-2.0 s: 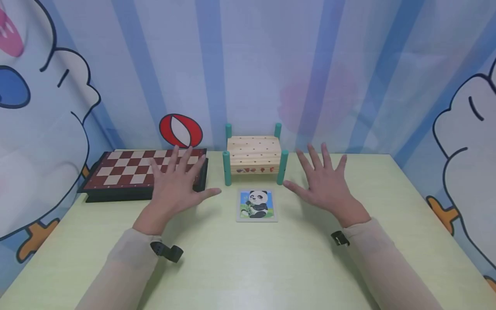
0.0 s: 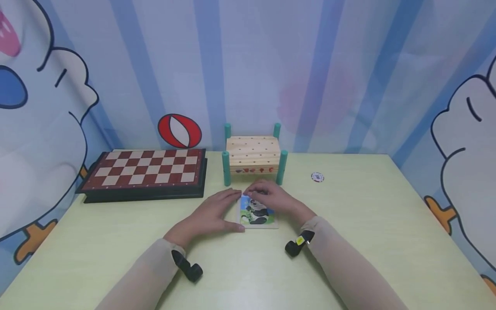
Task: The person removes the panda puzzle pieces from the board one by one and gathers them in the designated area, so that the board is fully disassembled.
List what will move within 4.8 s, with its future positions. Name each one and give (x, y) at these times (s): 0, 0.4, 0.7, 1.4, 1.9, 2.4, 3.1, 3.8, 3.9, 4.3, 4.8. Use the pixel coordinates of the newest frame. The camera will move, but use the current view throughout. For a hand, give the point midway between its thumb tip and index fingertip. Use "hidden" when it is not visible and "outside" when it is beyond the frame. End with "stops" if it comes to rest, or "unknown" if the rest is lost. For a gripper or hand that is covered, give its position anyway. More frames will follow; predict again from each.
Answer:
blue sky corner puzzle piece: (246, 201) (246, 201) (246, 200) (249, 199) (275, 196) (284, 196) stops
right hand: (246, 191) (245, 192) (245, 191) (248, 191) (272, 188) (280, 188) (280, 188) (281, 189) (280, 189) stops

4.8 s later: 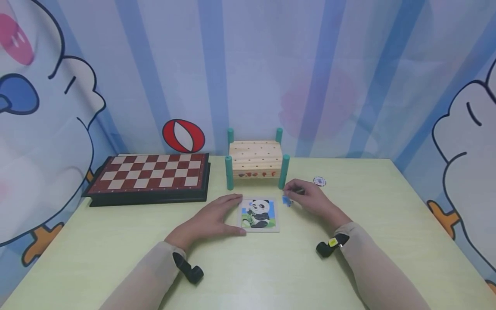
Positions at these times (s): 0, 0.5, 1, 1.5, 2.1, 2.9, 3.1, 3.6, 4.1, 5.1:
right hand: (281, 189) (264, 191) (252, 198) (251, 201) (251, 201) (252, 196) (251, 196) (252, 199) (252, 201) (253, 197)

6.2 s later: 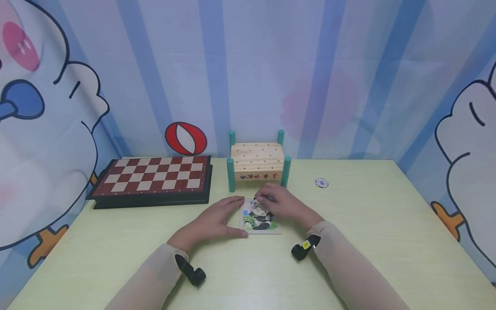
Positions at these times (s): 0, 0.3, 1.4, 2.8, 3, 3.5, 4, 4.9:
panda face puzzle piece: (256, 204) (256, 204) (280, 192) (303, 201) stops
right hand: (255, 196) (255, 196) (276, 188) (297, 195) stops

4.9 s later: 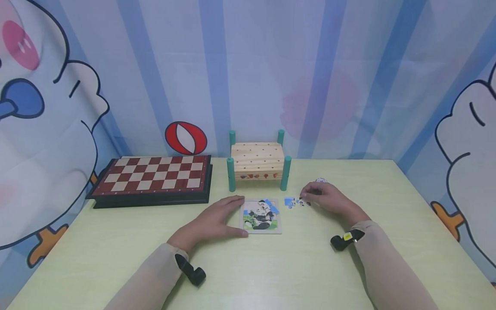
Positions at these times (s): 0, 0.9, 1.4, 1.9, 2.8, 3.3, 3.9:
right hand: (297, 193) (262, 197) (258, 199) (259, 199) (260, 197) (260, 194) (272, 190)

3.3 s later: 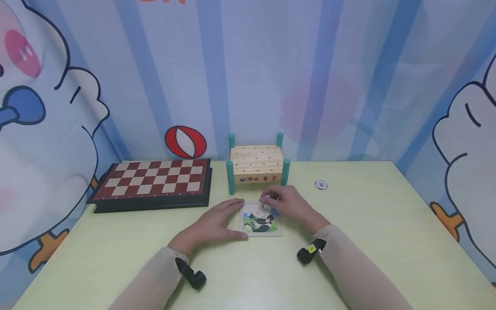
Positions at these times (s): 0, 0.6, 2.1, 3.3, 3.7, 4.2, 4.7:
panda ear and sky corner puzzle piece: (266, 207) (278, 203) (322, 205) stops
right hand: (260, 196) (271, 192) (311, 195) stops

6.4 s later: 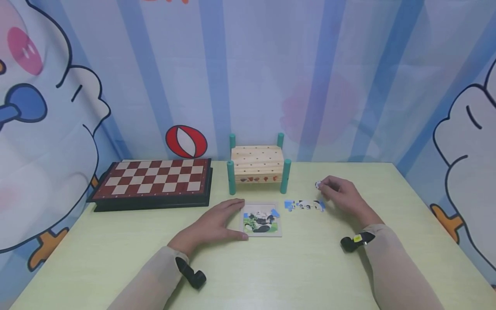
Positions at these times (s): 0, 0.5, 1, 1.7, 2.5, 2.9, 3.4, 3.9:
right hand: (314, 185) (313, 184) (291, 190) (249, 209) stops

